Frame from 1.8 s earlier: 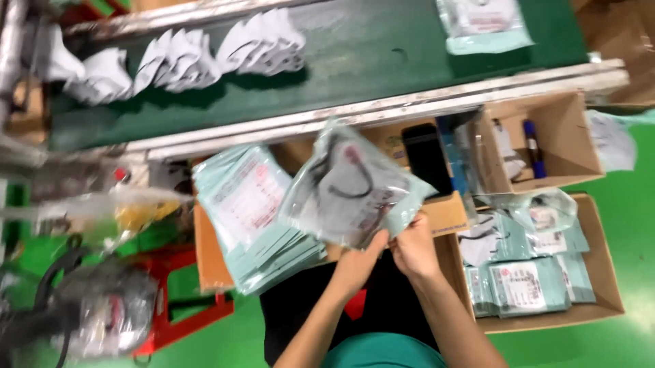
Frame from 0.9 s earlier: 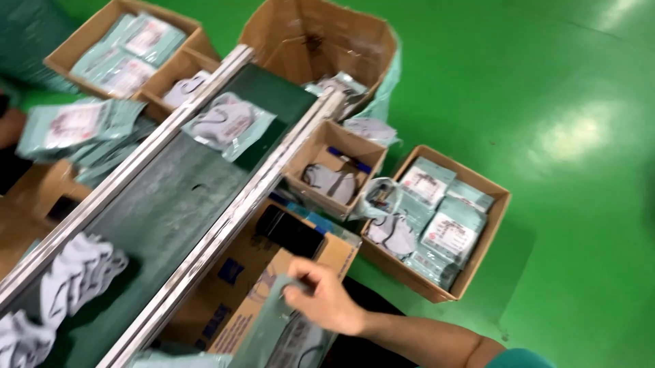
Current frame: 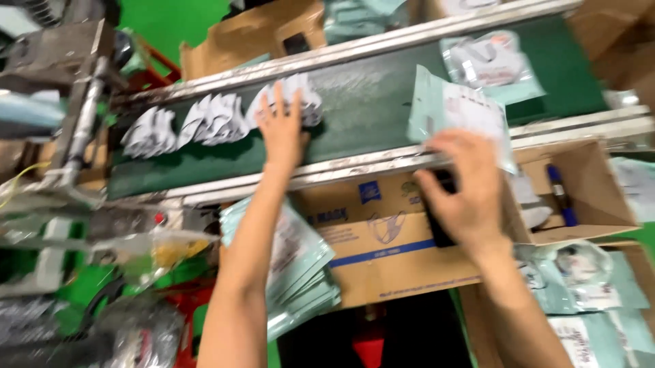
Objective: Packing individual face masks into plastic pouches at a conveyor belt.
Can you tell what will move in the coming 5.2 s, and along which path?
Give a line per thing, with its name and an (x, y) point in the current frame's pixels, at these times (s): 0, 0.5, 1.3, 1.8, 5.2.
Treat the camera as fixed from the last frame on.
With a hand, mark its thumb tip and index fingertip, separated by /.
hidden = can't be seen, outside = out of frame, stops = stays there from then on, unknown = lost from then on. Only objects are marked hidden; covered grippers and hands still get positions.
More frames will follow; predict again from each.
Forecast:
teal plastic mask pouch: (461, 118) (525, 96) stops
bunch of grey face masks: (289, 102) (415, 234) (419, 234) (425, 275) hidden
left hand: (304, 135)/(297, 94) (395, 230)/(412, 212) (405, 264)/(379, 225) (412, 243)/(409, 231) unknown
right hand: (422, 175)/(434, 149) (416, 236)/(424, 195) (422, 242)/(430, 224) (424, 292)/(423, 271) unknown

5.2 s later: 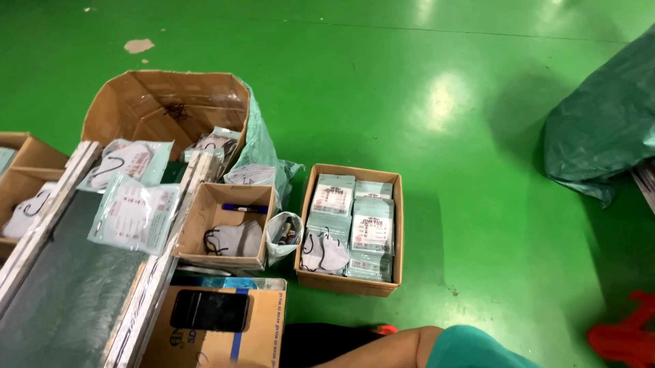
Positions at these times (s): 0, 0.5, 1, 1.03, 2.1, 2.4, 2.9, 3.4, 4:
teal plastic mask pouch: hidden hidden outside outside (96, 256) (78, 185) (103, 221) (103, 221) hidden

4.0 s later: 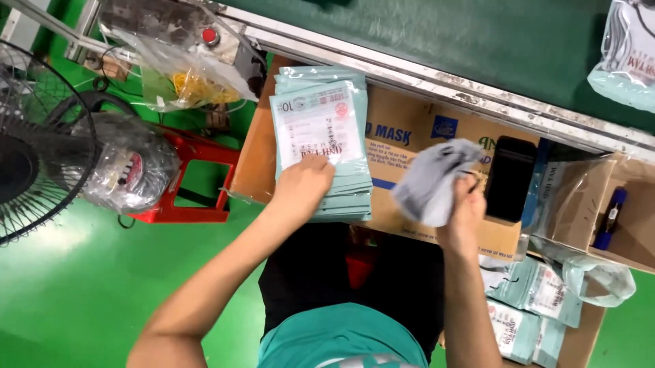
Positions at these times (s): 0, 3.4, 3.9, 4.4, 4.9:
teal plastic mask pouch: (319, 128) (412, 214) (561, 139) outside outside
bunch of grey face masks: outside outside outside (445, 5) (476, 210)
left hand: (321, 180)/(322, 177) (368, 206)/(367, 202) (422, 93)/(442, 31) (419, 16)/(436, 1) (450, 235)/(455, 168)
right hand: (459, 180)/(451, 171) (427, 215)/(424, 207) (559, 138)/(573, 137) (496, 162)/(525, 136) (454, 221)/(497, 178)

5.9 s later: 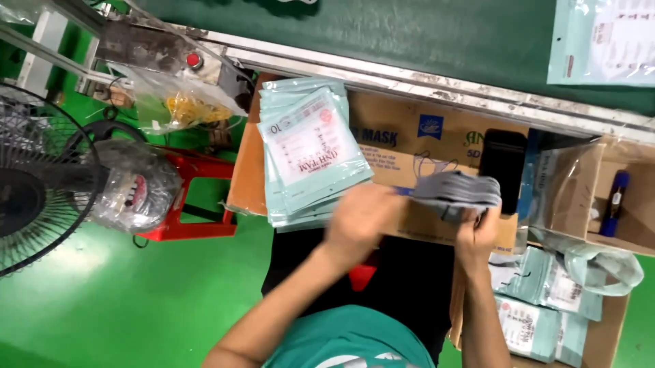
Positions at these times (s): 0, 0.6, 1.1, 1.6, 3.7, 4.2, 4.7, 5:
bunch of grey face masks: (456, 191) (355, 184) (376, 176) (381, 164) hidden hidden hidden hidden
teal plastic mask pouch: (312, 148) (306, 143) (344, 131) (350, 121) (433, 221) (434, 246) (390, 238) (381, 243)
left hand: (391, 210)/(398, 196) (323, 181)/(330, 169) (362, 194)/(360, 186) (372, 173)/(366, 157) unknown
right hand: (472, 205)/(477, 189) (368, 175)/(378, 157) (391, 174)/(402, 164) (405, 194)/(405, 176) (431, 222)/(430, 217) (422, 246)/(421, 238) (423, 256)/(426, 245) (423, 247)/(432, 240)

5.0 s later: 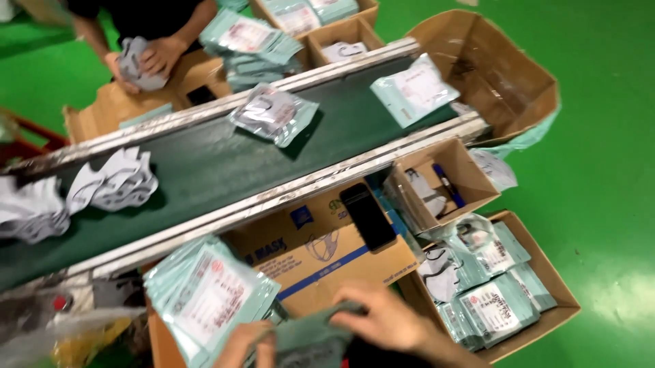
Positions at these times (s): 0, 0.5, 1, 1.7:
teal plastic mask pouch: (307, 342) (333, 222) (302, 144) (302, 144)
stack of empty teal pouches: (208, 296) (187, 322) (219, 304) (218, 300)
left hand: (269, 330)/(269, 330) (222, 323)/(191, 305) (182, 319)/(164, 316) (168, 316)/(149, 313)
right hand: (338, 320)/(341, 309) (341, 234)/(343, 217) (257, 301)/(257, 271) (243, 261)/(239, 251)

